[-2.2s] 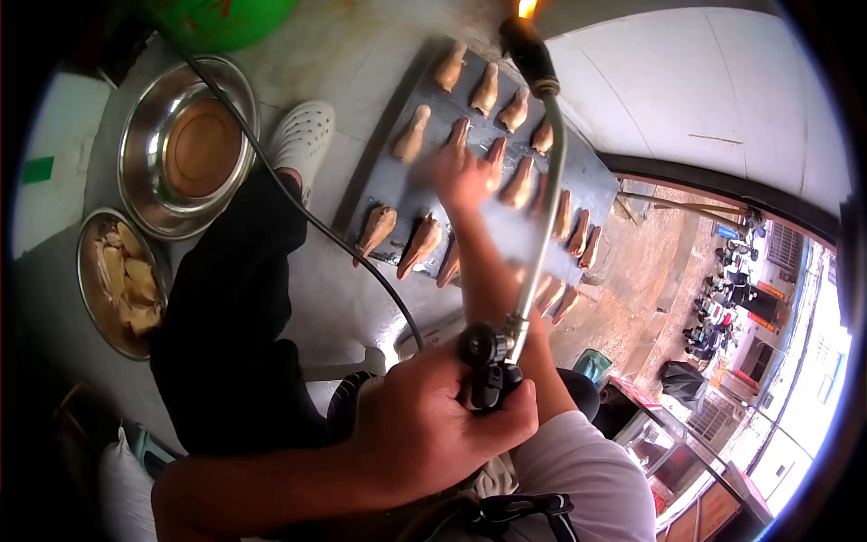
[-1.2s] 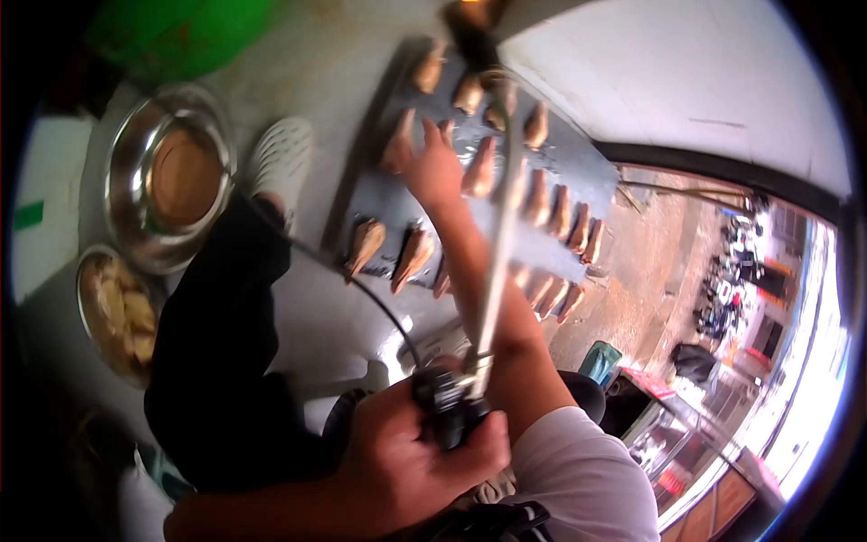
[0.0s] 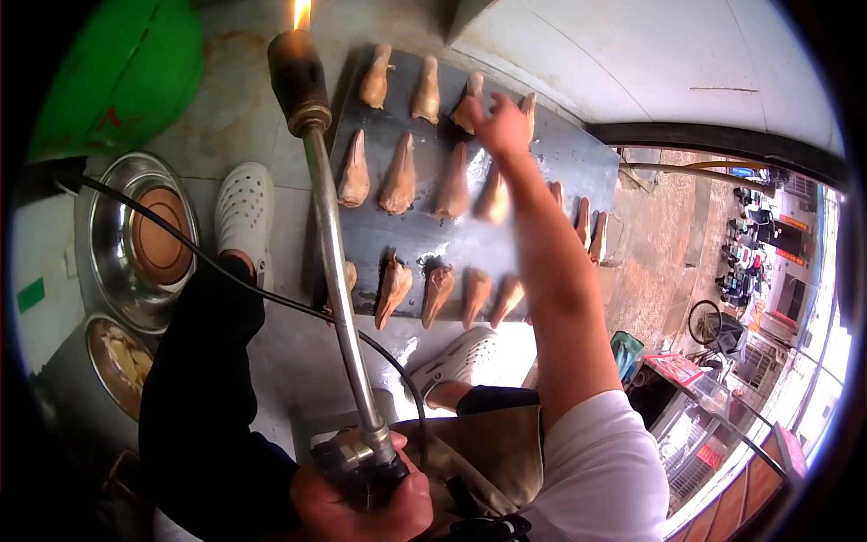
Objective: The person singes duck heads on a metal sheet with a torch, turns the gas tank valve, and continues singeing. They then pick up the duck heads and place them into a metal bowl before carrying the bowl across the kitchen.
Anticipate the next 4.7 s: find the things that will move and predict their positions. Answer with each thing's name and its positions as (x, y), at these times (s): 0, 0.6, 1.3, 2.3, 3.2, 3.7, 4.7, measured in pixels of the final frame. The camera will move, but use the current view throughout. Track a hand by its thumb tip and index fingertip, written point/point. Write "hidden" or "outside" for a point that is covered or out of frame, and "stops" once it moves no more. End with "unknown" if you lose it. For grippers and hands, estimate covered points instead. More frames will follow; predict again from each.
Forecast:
gas torch: (339, 291) (332, 304) (303, 324) (250, 315) outside outside hidden
black gas hose: (278, 298) (278, 298) (278, 298) (278, 298) (278, 298) (278, 298) (427, 402)
left hand: (419, 481)/(410, 443) (398, 493)/(389, 467) (357, 517)/(344, 498) (322, 525)/(307, 504) outside outside outside
right hand: (473, 104)/(495, 98) (475, 100)/(480, 85) (423, 105)/(442, 77) (378, 82)/(399, 46) outside outside unknown

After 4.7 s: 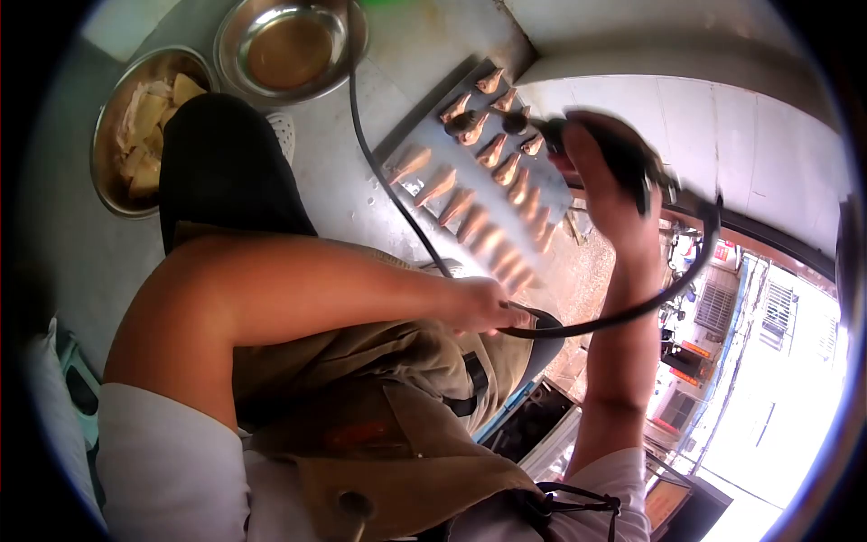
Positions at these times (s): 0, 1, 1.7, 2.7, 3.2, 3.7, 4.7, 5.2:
gas torch: (576, 140) (388, 128) (398, 94) (415, 91) (411, 93) (418, 99) (466, 125) (458, 129)
black gas hose: (440, 264) (425, 280) (433, 276) (435, 271) stops
left hand: (529, 319)/(484, 327) (502, 308)/(468, 331) (503, 297)/(473, 329) (510, 293)/(482, 322) (511, 295)/(479, 323) (511, 298)/(482, 324) (501, 307)/(479, 325) (501, 310)/(480, 324)
right hand: (573, 134)/(572, 119) (379, 137)/(389, 125) (384, 107)/(400, 105) (400, 105)/(406, 101) (394, 105)/(402, 103) (405, 112)/(408, 100) (451, 133)/(452, 112) (444, 140)/(441, 121)

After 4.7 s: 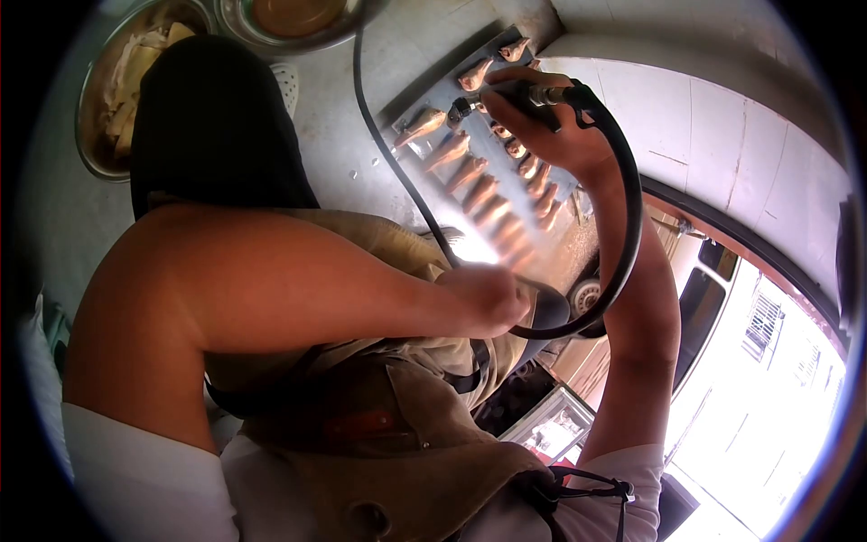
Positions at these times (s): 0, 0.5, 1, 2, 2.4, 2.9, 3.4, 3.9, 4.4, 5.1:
gas torch: (508, 98) (498, 100) (499, 103) (503, 107) (508, 105) (528, 123) (528, 143) (524, 146) (527, 153) (548, 161)
black gas hose: (447, 252) (448, 251) (448, 251) (449, 251) (449, 251) (454, 254) (455, 253) (455, 255) (460, 258) (480, 238)
left hand: (518, 299)/(491, 315) (517, 303)/(492, 313) (516, 301)/(493, 314) (517, 300)/(490, 310) (517, 300)/(490, 310) (521, 301)/(492, 309) (526, 305)/(492, 313) (526, 306)/(490, 315) (530, 309)/(494, 315) (552, 316)/(519, 317)
right hand: (492, 104)/(493, 80) (481, 110)/(478, 89) (484, 113)/(483, 86) (486, 117)/(486, 91) (493, 111)/(493, 90) (513, 127)/(512, 111) (517, 148)/(518, 125) (512, 153)/(513, 133) (517, 158)/(517, 141) (537, 161)/(540, 146)

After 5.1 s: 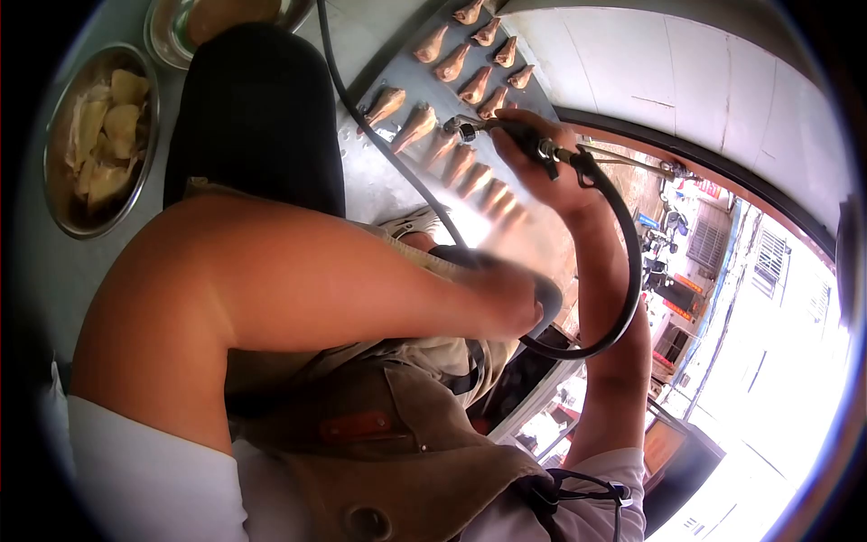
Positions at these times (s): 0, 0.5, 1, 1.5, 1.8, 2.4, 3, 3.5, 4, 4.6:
gas torch: (513, 133) (495, 210) (492, 243) (491, 236) (489, 236) (491, 233) (503, 240) (502, 232) stops
black gas hose: (451, 230) (440, 247) (437, 255) stops
left hand: (541, 308)/(506, 311) (507, 329)/(479, 324) (493, 334)/(468, 331) (492, 332)/(468, 331) (496, 331)/(472, 329) (499, 328)/(475, 326) (494, 326)/(478, 325) (494, 326)/(469, 322) stops
right hand: (499, 136)/(502, 116) (484, 211)/(478, 190) (491, 253)/(491, 226) (491, 247)/(490, 217) (490, 247)/(488, 214) (489, 240)/(491, 218) (504, 246)/(504, 219) (500, 237)/(502, 213) (503, 236)/(505, 211) (504, 231)/(504, 209)

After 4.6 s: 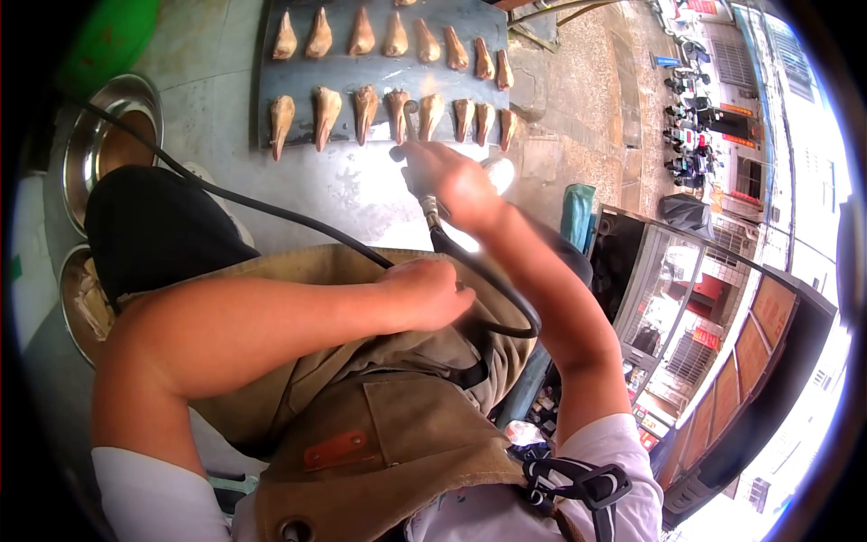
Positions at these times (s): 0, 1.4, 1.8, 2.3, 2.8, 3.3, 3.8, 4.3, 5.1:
gas torch: (419, 169) (457, 158) (455, 159) (454, 161) (480, 161) (489, 152) (491, 147) (491, 158) (492, 159)
black gas hose: (363, 249) (365, 249) (365, 251) (366, 249) (369, 247) (374, 245) (377, 245) stops
right hand: (423, 174)/(405, 152) (464, 175)/(450, 142) (462, 175)/(448, 144) (457, 177)/(446, 151) (488, 188)/(476, 144) (484, 165)/(482, 147) (495, 165)/(489, 140) (490, 171)/(487, 149) (491, 173)/(487, 150)

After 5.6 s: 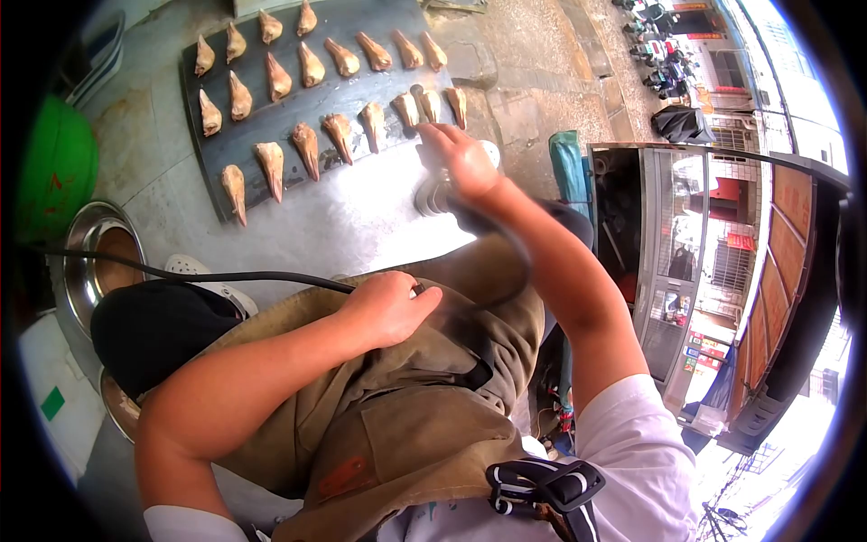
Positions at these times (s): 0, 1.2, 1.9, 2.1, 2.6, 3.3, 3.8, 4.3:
gas torch: (428, 138) (455, 137) (453, 142) (451, 141) (455, 146) (455, 173) (455, 170) (455, 129)
black gas hose: (328, 283) (326, 278) (327, 279) (329, 280) (330, 263) (330, 201) (330, 201) (296, 204)
left hand: (436, 292)/(402, 311) (435, 289)/(401, 305) (434, 290)/(399, 308) (435, 289)/(399, 307) (432, 261)/(405, 285) (441, 144)/(445, 158) (438, 136)/(441, 164) (385, 235)/(365, 237)
right hand: (437, 151)/(422, 130) (455, 146)/(451, 124) (449, 155)/(447, 132) (447, 154)/(446, 132) (451, 159)/(448, 139) (459, 181)/(456, 151) (457, 178)/(454, 146) (456, 143)/(450, 118)

